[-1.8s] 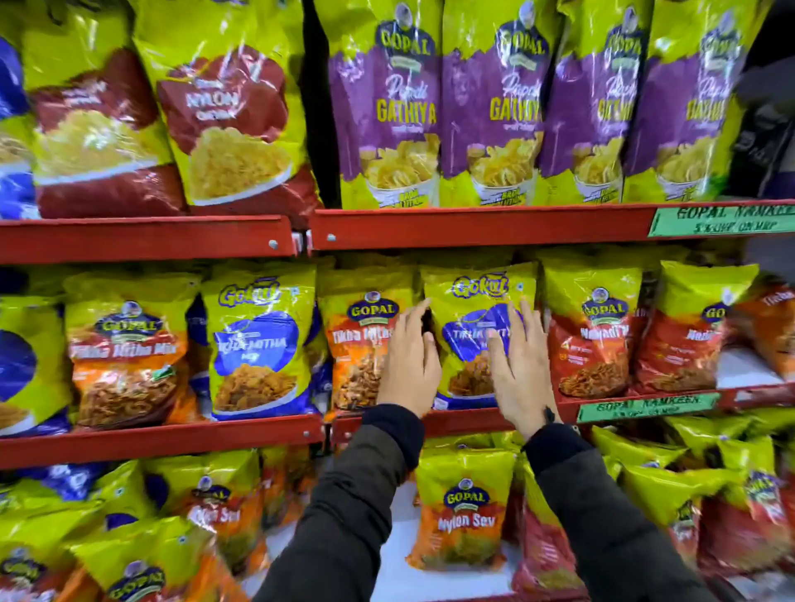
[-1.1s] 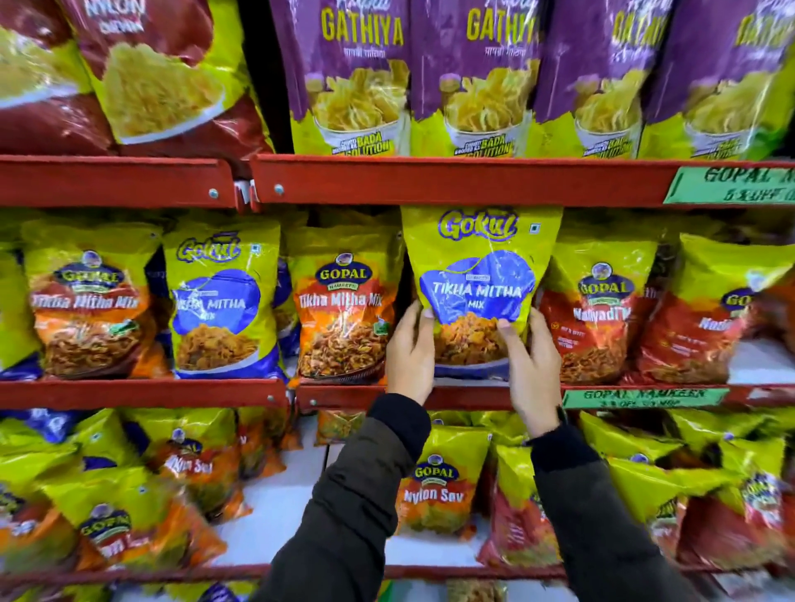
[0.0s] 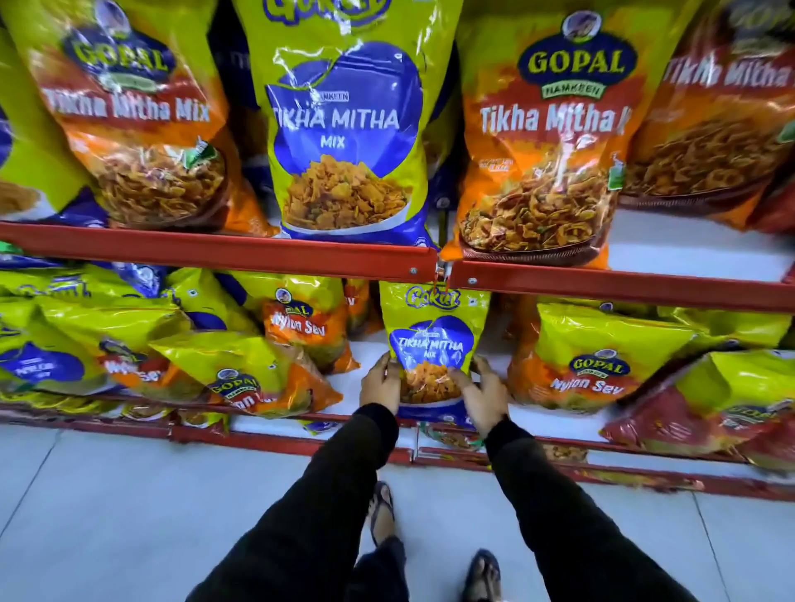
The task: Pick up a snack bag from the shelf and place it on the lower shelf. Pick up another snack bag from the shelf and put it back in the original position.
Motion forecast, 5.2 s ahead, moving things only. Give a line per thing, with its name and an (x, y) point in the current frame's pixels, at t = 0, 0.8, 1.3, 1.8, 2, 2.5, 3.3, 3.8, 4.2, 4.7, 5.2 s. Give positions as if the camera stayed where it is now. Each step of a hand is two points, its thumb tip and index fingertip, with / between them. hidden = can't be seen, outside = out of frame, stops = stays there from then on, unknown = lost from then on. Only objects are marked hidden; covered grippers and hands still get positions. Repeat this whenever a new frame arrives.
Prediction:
yellow and blue Gokul Tikha Mitha Mix bag: (431, 351) (413, 350) stops
yellow and orange Gopal Tikha Mitha Mix bag: (130, 109) (130, 109) (130, 109) (162, 106) (151, 108) (147, 158) (524, 428) (584, 401) (775, 195) (725, 164) (730, 136)
left hand: (396, 361)/(398, 357) (385, 369)/(379, 340) (135, 197)/(103, 142) (38, 70)/(44, 70) (20, 60)/(47, 76) outside (415, 403)/(384, 492) (516, 361)/(492, 427) (751, 95)/(733, 126) (724, 50)/(697, 75) (606, 221)/(613, 185)
right hand: (451, 372)/(460, 360) (456, 385)/(476, 344) (235, 211)/(269, 151) (182, 80)/(218, 79) (177, 67)/(172, 81) (175, 72)/(224, 159) (750, 464)/(677, 421) outside outside outside outside

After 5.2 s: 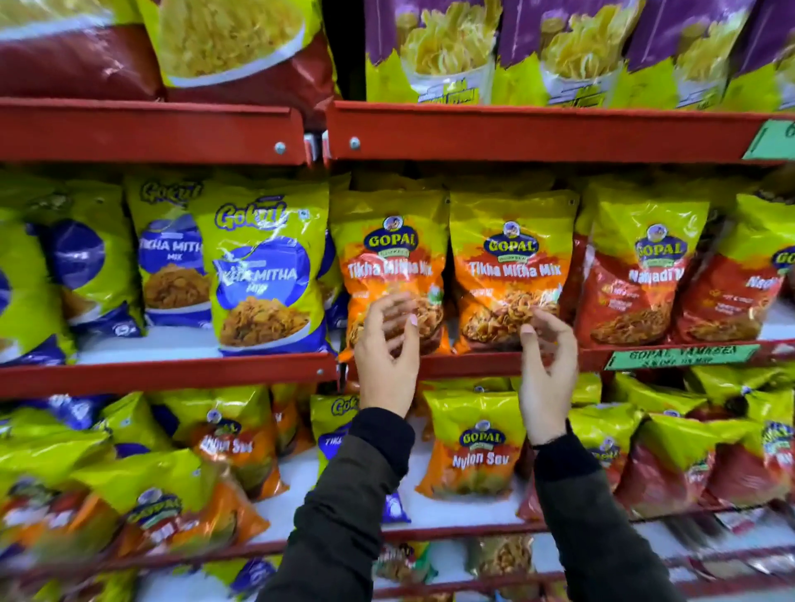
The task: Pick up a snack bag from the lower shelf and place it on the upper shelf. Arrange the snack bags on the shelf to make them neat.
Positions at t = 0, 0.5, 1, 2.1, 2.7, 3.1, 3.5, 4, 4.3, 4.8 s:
yellow and blue Gokul Tikha Mitha Mix bag: (338, 449) (352, 456) (353, 462) (99, 290) (132, 283) (136, 281) (111, 279) (114, 278) (118, 279) (118, 284)
yellow and blue Gokul Tikha Mitha Mix bag: (266, 269) (266, 269) (266, 269) (266, 269) (266, 269) (266, 269) (266, 269) (253, 276) (283, 279) (276, 280)
left hand: (410, 318)/(408, 299) (322, 446)/(322, 448) (321, 437)/(323, 442) outside (2, 245)/(74, 267) (54, 235)/(43, 247) (56, 265)/(25, 223) (115, 247)/(109, 207) (194, 200)/(195, 202) (192, 211)/(177, 194)
right hand: (529, 328)/(532, 314) (385, 451)/(378, 449) (381, 440)/(374, 441) (109, 289)/(149, 273) (155, 240)/(159, 247) (176, 228)/(173, 244) (101, 261)/(109, 211) (160, 240)/(198, 200) (319, 201)/(323, 200) (314, 192)/(313, 197)

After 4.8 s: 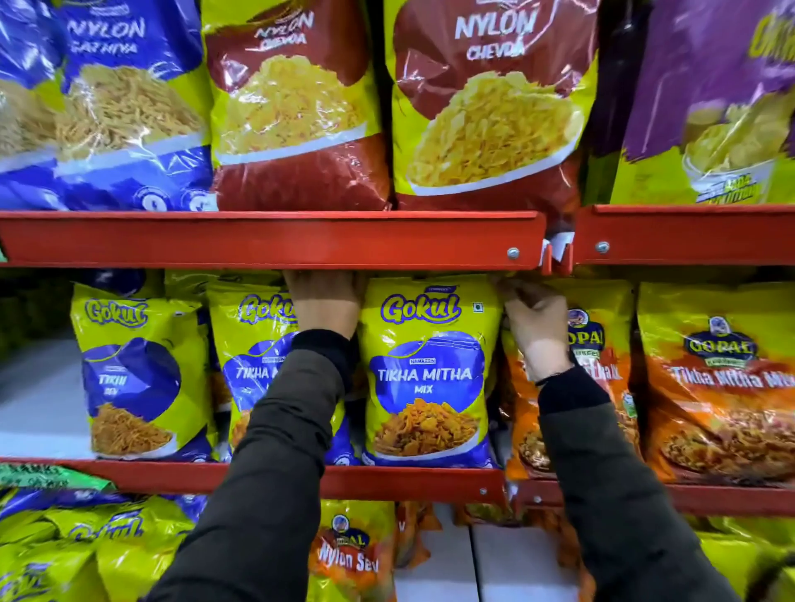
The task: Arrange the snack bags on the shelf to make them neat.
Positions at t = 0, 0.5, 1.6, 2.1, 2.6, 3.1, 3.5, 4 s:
yellow and orange Gopal Tikha Mitha Mix bag: (718, 379) (718, 379) (700, 379) (701, 378) (755, 382) stops
yellow and blue Gokul Tikha Mitha Mix bag: (429, 370) (406, 368) stops
yellow and orange Gopal Tikha Mitha Mix bag: (581, 376) (575, 375) (556, 378) (602, 384) (573, 378) stops
left hand: (353, 297)/(340, 279) (523, 296)/(498, 287) (617, 306)/(631, 323) (677, 314)/(670, 332) (503, 342)/(493, 352) (514, 339)/(524, 342) (524, 325)/(511, 328) (505, 322)/(503, 326)
right hand: (495, 282)/(491, 287) (632, 294)/(635, 285) (791, 319)/outside outside (635, 317)/(627, 336) (639, 319)/(639, 319) (652, 312)/(636, 317) (632, 283)/(628, 294)

